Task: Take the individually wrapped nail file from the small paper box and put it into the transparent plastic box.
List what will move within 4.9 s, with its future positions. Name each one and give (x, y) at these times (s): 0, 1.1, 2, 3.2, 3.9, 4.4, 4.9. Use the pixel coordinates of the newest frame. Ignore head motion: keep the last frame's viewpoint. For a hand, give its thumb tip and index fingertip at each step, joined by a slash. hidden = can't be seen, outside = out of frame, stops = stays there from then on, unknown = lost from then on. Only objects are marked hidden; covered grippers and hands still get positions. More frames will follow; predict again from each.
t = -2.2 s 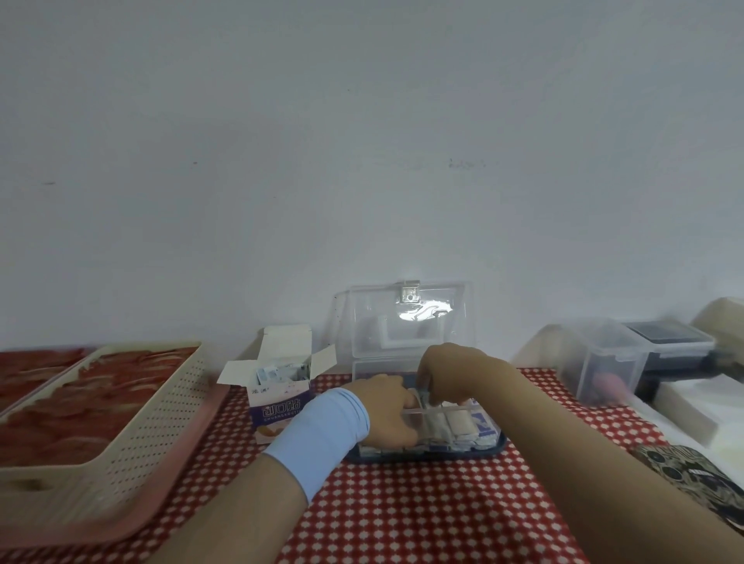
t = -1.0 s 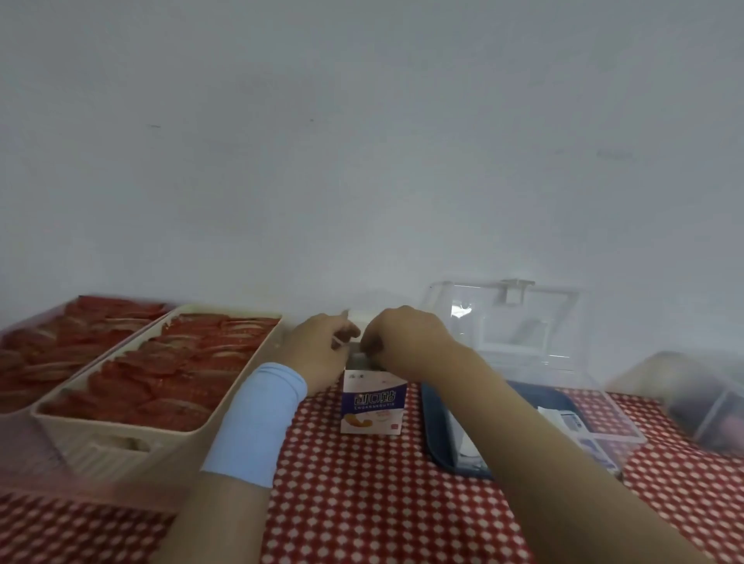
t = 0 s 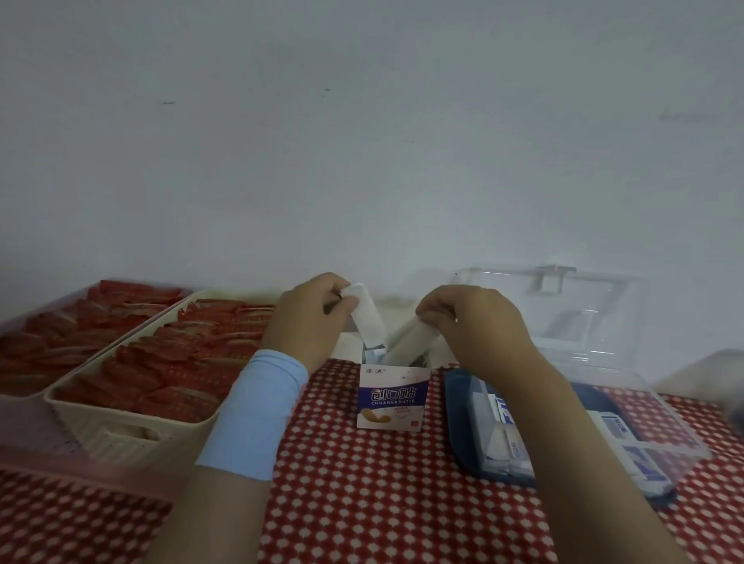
bunch of white wrapped nail files: (369, 316) (398, 329) (392, 318) (476, 348) (544, 430) (543, 440) (542, 450)
left hand: (351, 297)/(353, 300) (395, 292)/(417, 302) (384, 291)/(407, 297) (463, 325)/(478, 337) (534, 415)/(525, 415) (533, 431)/(493, 436) (512, 362)/(526, 365)
right hand: (426, 308)/(416, 311) (402, 277)/(404, 241) (369, 376)/(401, 333) (473, 322)/(470, 325) (522, 391)/(542, 395) (532, 391)/(527, 402) (523, 345)/(503, 341)

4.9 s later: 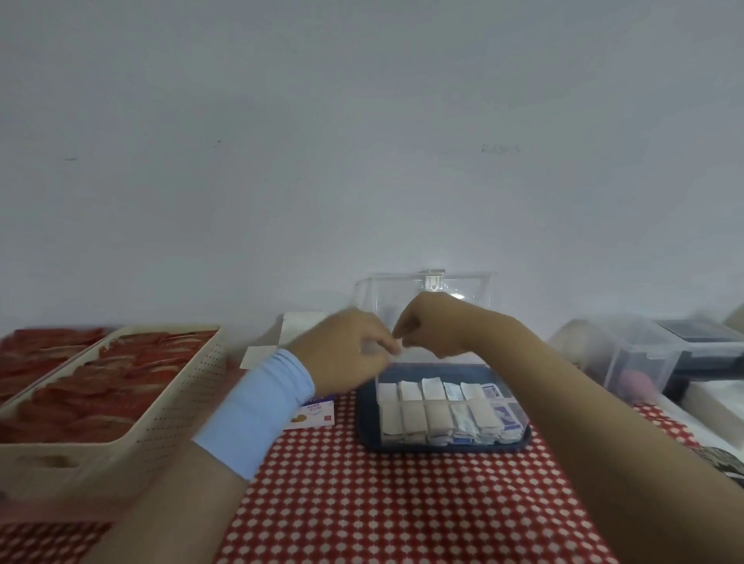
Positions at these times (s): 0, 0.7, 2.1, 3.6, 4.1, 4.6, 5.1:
bunch of white wrapped nail files: hidden hidden (299, 341) (301, 328) (302, 332) (280, 318) (290, 323)
left hand: (385, 350)/(400, 352) (274, 339)/(294, 336) (300, 336)/(294, 331) (290, 305)/(306, 313) (296, 298)/(321, 306) (284, 298)/(306, 303) (289, 309)/(311, 315)
right hand: (405, 337)/(393, 335) (291, 351)/(291, 352) (301, 330)/(296, 322) (309, 301)/(305, 310) (294, 297)/(307, 278) (271, 336)/(294, 321) (268, 379)/(298, 332)

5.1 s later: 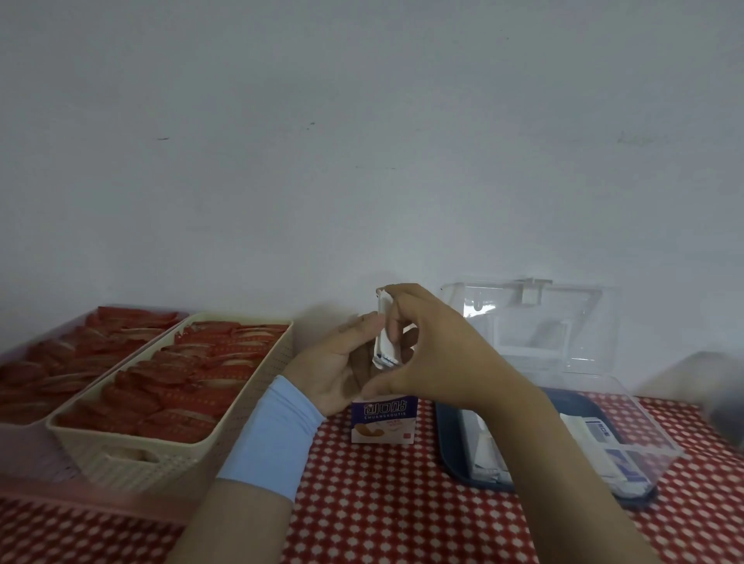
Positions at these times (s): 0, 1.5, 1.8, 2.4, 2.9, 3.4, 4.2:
bunch of white wrapped nail files: (386, 330) (386, 332) (381, 327) (410, 369) (497, 376) (525, 384) (488, 444)
left hand: (385, 315)/(406, 323) (385, 307)/(410, 314) (378, 304)/(405, 308) (426, 354)/(433, 343) (469, 364)/(469, 362) (471, 362)/(466, 389) (475, 406)/(475, 410)
right hand: (361, 393)/(396, 342) (378, 359)/(390, 337) (383, 350)/(388, 333) (423, 339)/(409, 333) (489, 351)/(478, 343) (522, 364)/(516, 367) (473, 412)/(483, 397)

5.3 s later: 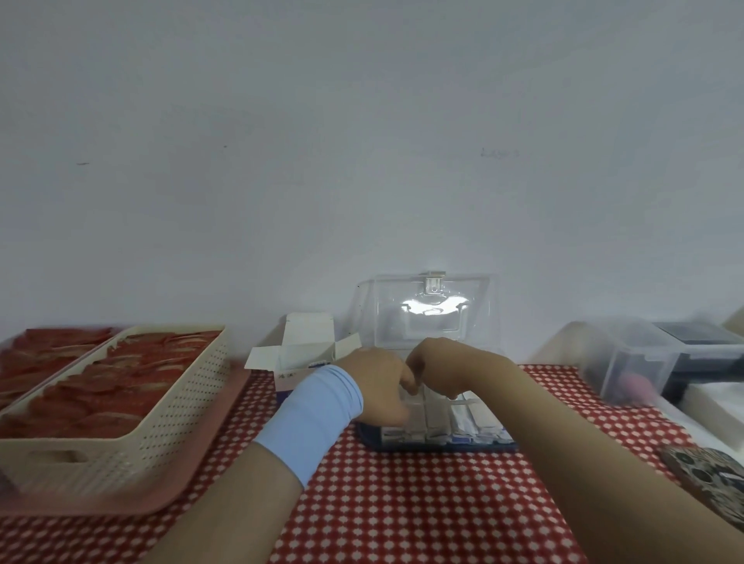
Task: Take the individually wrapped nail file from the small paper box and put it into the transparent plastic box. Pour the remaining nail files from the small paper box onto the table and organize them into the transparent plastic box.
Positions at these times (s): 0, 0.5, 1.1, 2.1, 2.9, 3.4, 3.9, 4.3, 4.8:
small purple and white paper box: (300, 371) (300, 371) (300, 371) (300, 371) (298, 392) (280, 392) (326, 481) (345, 465) (419, 465)
left hand: (405, 406)/(419, 387) (411, 414)/(421, 392) (432, 424)/(422, 422) (436, 351)/(442, 337) (311, 379)/(299, 330) (307, 387)/(301, 317) (346, 450)/(360, 356) (334, 435)/(380, 351) (394, 435)/(444, 369)
right hand: (430, 374)/(411, 386) (432, 368)/(411, 380) (438, 372)/(424, 381) (453, 328)/(435, 333) (319, 360)/(312, 363) (305, 370)/(292, 368) (373, 421)/(370, 445) (424, 458)/(415, 432) (424, 394)/(410, 394)

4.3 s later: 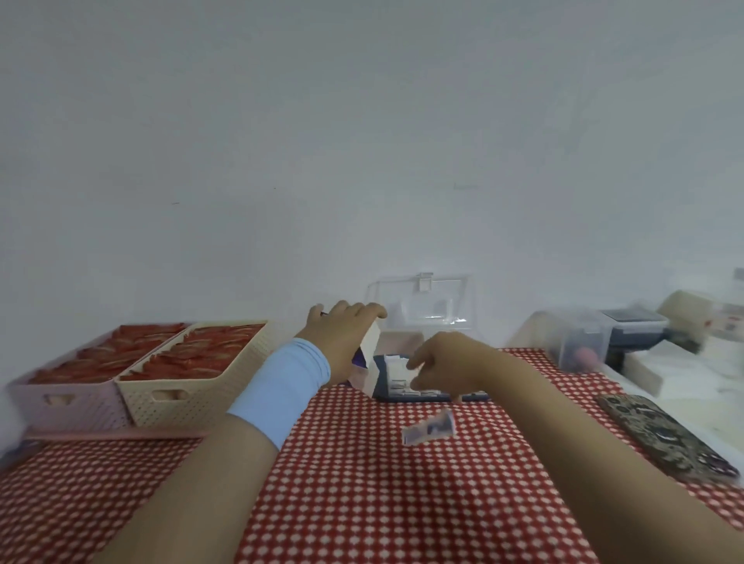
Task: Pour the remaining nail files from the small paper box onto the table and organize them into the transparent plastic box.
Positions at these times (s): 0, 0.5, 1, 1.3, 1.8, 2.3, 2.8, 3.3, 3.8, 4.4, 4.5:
small purple and white paper box: (364, 359) (404, 357) (381, 329) (352, 335) (317, 348) (319, 362) (329, 368) stops
left hand: (356, 365)/(383, 313) (394, 363)/(424, 320) (380, 349)/(382, 295) (352, 356)/(343, 311) (307, 378)/(311, 341) (298, 334)/(316, 328) (314, 343)/(316, 323) (319, 348)/(320, 340) (313, 348)/(326, 347) (329, 351)/(326, 346) (331, 350)/(327, 347)
right hand: (414, 380)/(408, 370) (412, 338)/(404, 343) (397, 336)/(400, 305) (386, 332)/(395, 303) (347, 336)/(345, 306) (337, 320)/(347, 319) (348, 323)/(348, 316) (361, 340)/(342, 335) (331, 352)/(324, 352) (333, 355)/(330, 349) (332, 352)/(331, 347)

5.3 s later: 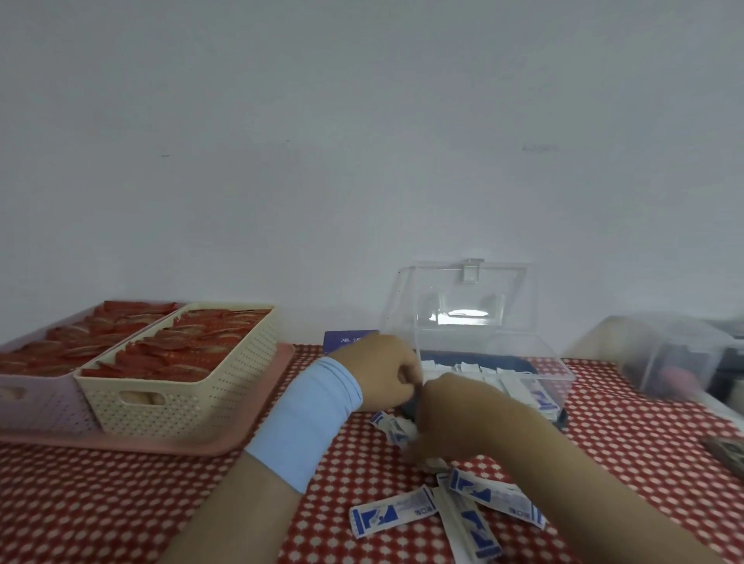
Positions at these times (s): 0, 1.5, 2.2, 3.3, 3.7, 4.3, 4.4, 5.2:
bunch of white wrapped nail files: (407, 433) (414, 434) (420, 337) (422, 336) (426, 338) (431, 359) (435, 359) (529, 350)
left hand: (409, 382)/(418, 389) (402, 425)/(411, 415) (404, 316)/(411, 316) (427, 328)/(436, 332) (428, 333)/(446, 335) (452, 369)/(455, 354) (449, 367)/(451, 353) (514, 354)/(509, 360)
right hand: (402, 453)/(421, 430) (437, 433)/(425, 433) (424, 339)/(415, 345) (409, 385)/(426, 360) (406, 386)/(422, 355) (445, 340)/(430, 334) (450, 341)/(439, 341) (536, 324)/(533, 331)

